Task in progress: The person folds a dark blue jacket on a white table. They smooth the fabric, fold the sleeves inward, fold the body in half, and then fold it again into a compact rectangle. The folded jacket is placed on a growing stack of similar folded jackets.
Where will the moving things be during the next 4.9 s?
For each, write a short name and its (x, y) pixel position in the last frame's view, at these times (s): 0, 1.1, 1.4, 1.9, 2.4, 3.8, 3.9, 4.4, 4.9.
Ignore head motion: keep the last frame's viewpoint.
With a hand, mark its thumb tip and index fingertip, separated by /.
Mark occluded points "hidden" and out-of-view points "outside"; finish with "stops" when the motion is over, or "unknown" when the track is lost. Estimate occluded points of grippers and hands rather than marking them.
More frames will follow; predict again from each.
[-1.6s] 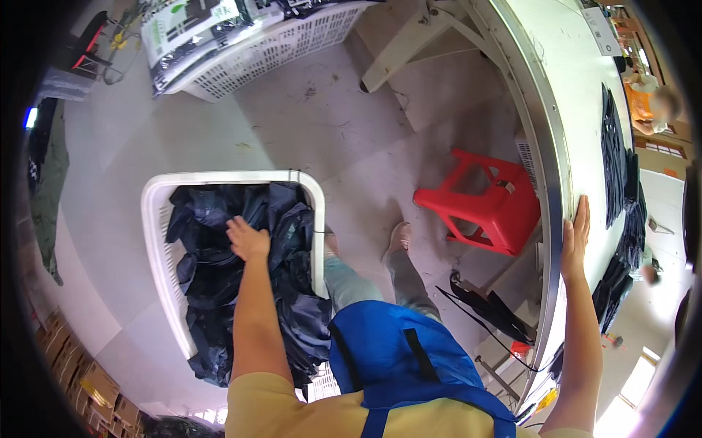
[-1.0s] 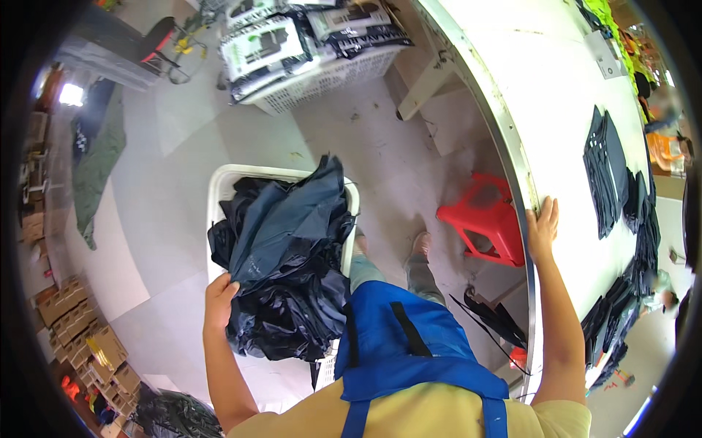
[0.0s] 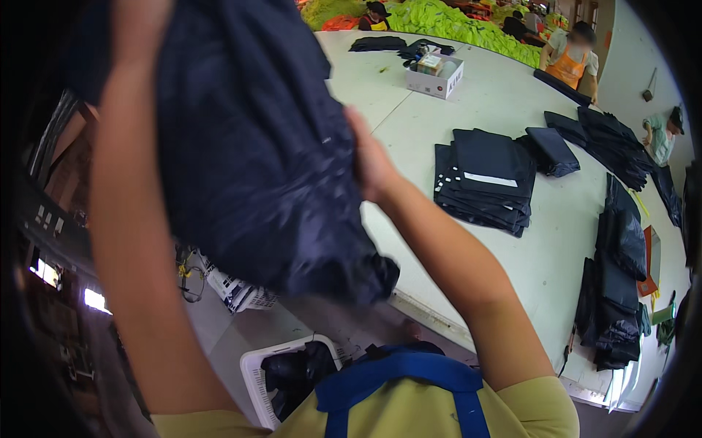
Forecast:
dark blue hooded jacket: (263, 164) (445, 163) (452, 181) (461, 166) (509, 175) (499, 204) (500, 201) (498, 197) (502, 208)
left hand: outside (354, 231)/(391, 214) (404, 165)/(391, 160) (385, 151)/(381, 137) (465, 223)/(462, 190) (447, 267)/(463, 265) (461, 261)/(472, 238) (481, 260)/(489, 240) (456, 294)/(467, 269)
right hand: (350, 110)/(323, 122) (598, 227)/(597, 218) (539, 210)/(564, 206) (577, 208)/(579, 195) (512, 231)/(531, 213) (492, 302)/(504, 294) (493, 310)/(508, 298) (504, 250)/(502, 237) (476, 300)/(481, 287)

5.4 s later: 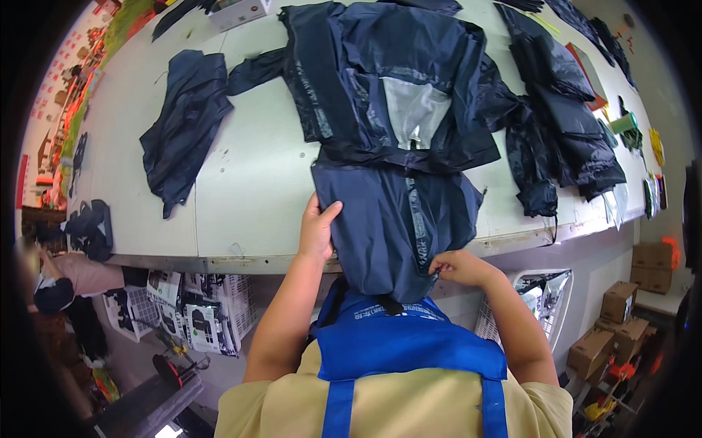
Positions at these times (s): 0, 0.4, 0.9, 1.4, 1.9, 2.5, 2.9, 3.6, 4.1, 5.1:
thread snips with black cord: hidden hidden hidden hidden hidden hidden (563, 209) (511, 196) (378, 186) (387, 176)
left hand: (339, 202)/(338, 187) (391, 238)/(398, 219) (406, 232)/(396, 198) (381, 259)/(379, 250) (338, 251)/(341, 247) (329, 221)/(323, 215) (304, 198)/(297, 193) (365, 214)/(361, 208) (369, 225)/(368, 220) (378, 238)/(380, 199)
right hand: (442, 276)/(433, 271) (431, 240)/(424, 228) (412, 246)/(403, 237) (486, 228)/(488, 213) (498, 221)/(501, 212) (419, 283)/(417, 270) (560, 201)/(562, 194) (510, 203)/(511, 188) (384, 204)/(376, 204) (386, 189)/(384, 191)

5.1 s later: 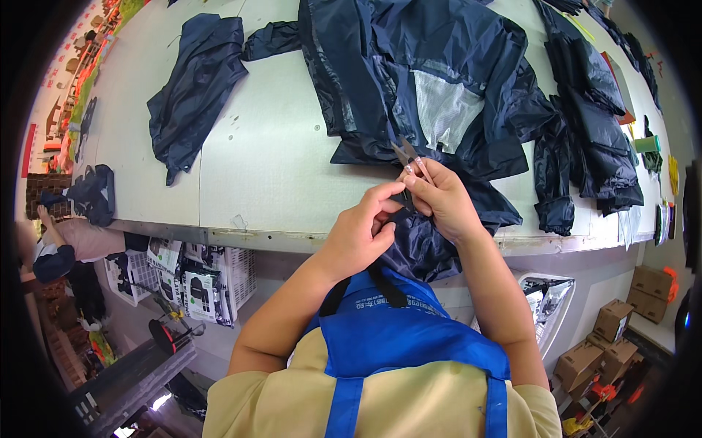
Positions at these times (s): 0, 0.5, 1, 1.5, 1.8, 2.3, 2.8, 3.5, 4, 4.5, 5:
dark blue hooded jacket: (426, 99) (425, 98) (426, 99) (425, 99) (424, 101) (428, 101) (425, 103) (436, 110) stops
thread snips with black cord: (412, 162) (438, 186) (426, 180) (434, 212) (416, 212) (533, 185) stops
left hand: (392, 228)/(399, 186) (391, 228)/(408, 190) (392, 225)/(409, 189) (386, 223)/(403, 185) (385, 223)/(402, 186) (308, 184)/(302, 160) (389, 256)/(401, 234) (403, 254)/(407, 221) (399, 249)/(398, 206) (435, 261)/(447, 224) (422, 253)/(435, 218)
right hand: (408, 176)/(405, 178) (428, 197)/(426, 190) (420, 189)/(415, 185) (429, 222)/(429, 198) (417, 223)/(418, 197) (526, 182)/(534, 172) (506, 226)/(511, 215) (453, 237)/(453, 217) (414, 252)/(419, 217) (457, 172)/(456, 168) (476, 169)/(475, 164)

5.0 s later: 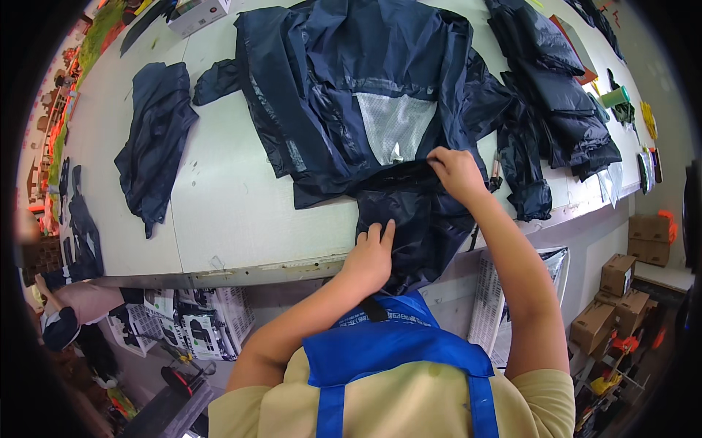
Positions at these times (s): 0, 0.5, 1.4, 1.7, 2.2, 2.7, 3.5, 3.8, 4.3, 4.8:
dark blue hooded jacket: (375, 114) (376, 114) (376, 109) (372, 109) (371, 105) (372, 100) (366, 87) (366, 86) (364, 87) (361, 91)
left hand: (393, 261)/(399, 225) (422, 250)/(426, 219) (388, 240)/(394, 219) (383, 250)/(398, 224) (392, 243)/(392, 229) (387, 216)/(381, 211) (387, 195)/(387, 187) (388, 198)/(389, 181) (376, 185)/(372, 182) (353, 198)/(362, 181)
right hand: (432, 167)/(430, 162) (456, 215)/(474, 206) (413, 251)/(399, 227) (423, 260)/(408, 249) (410, 219)/(417, 209) (403, 225)/(396, 207) (404, 190)/(413, 174) (413, 193)/(413, 184) (411, 195)/(412, 181) (411, 189)/(405, 171)

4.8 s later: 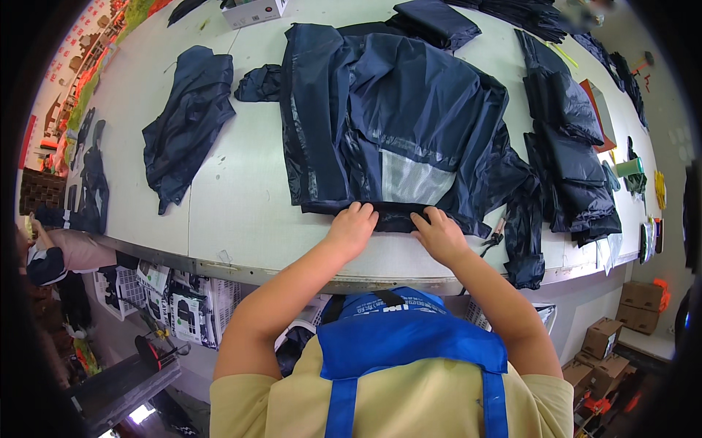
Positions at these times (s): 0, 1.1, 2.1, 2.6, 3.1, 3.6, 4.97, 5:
dark blue hooded jacket: (393, 131) (397, 137) (399, 143) (409, 147) (414, 150) stops
thread snips with black cord: (500, 224) (500, 224) (498, 237) (500, 251) (495, 236) (512, 240) (510, 218) (513, 218)
left hand: (365, 227)/(376, 214) (432, 241)/(427, 237) (347, 235)/(342, 214) (448, 252)/(454, 252) (436, 258)/(448, 257) (430, 254)/(454, 239) (441, 232)/(445, 223) (433, 223)/(437, 216)
right hand: (418, 230)/(416, 214) (446, 241)/(439, 237) (485, 240)/(500, 231) (491, 247)/(486, 250) (478, 237)/(477, 244) (507, 231)/(503, 228) (503, 223)/(506, 214) (503, 222)/(505, 214)

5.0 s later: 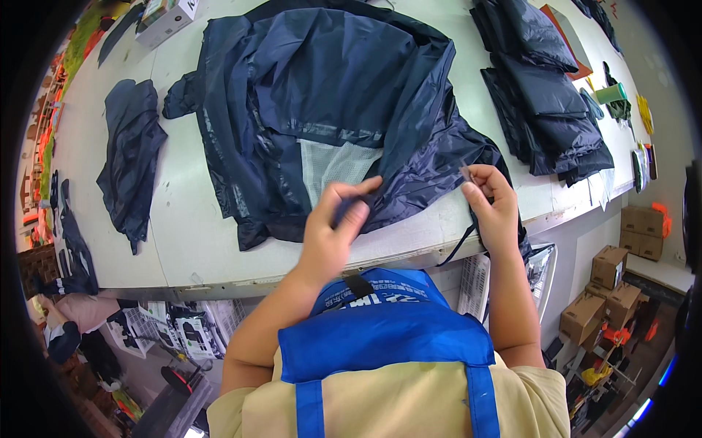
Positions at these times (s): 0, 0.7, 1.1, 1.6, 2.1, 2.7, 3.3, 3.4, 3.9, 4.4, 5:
dark blue hooded jacket: (327, 128) (326, 124) (312, 133) (309, 131) (309, 129) (296, 139) stops
thread snips with black cord: (472, 181) (514, 228) (502, 193) (549, 218) (470, 218) (444, 233) (417, 251) (413, 253) (412, 263) (419, 263) (449, 229)
left hand: (365, 211)/(369, 200) (264, 165)/(274, 151) (381, 236)/(372, 184) (394, 234)/(388, 203) (376, 221)/(361, 216) (371, 254)/(389, 224) (375, 259)/(394, 227) (375, 260)/(396, 227) (380, 261)/(399, 224) (387, 255)/(388, 220) (377, 245)/(377, 216)
right hand: (459, 187)/(462, 175) (506, 229)/(502, 235) (494, 197)/(470, 183) (538, 195)/(496, 197) (443, 219)/(444, 181) (436, 248)/(451, 208) (429, 258)/(439, 233) (425, 258)/(434, 234) (422, 259)/(433, 237) (412, 255)/(412, 237) (434, 239)/(429, 202)

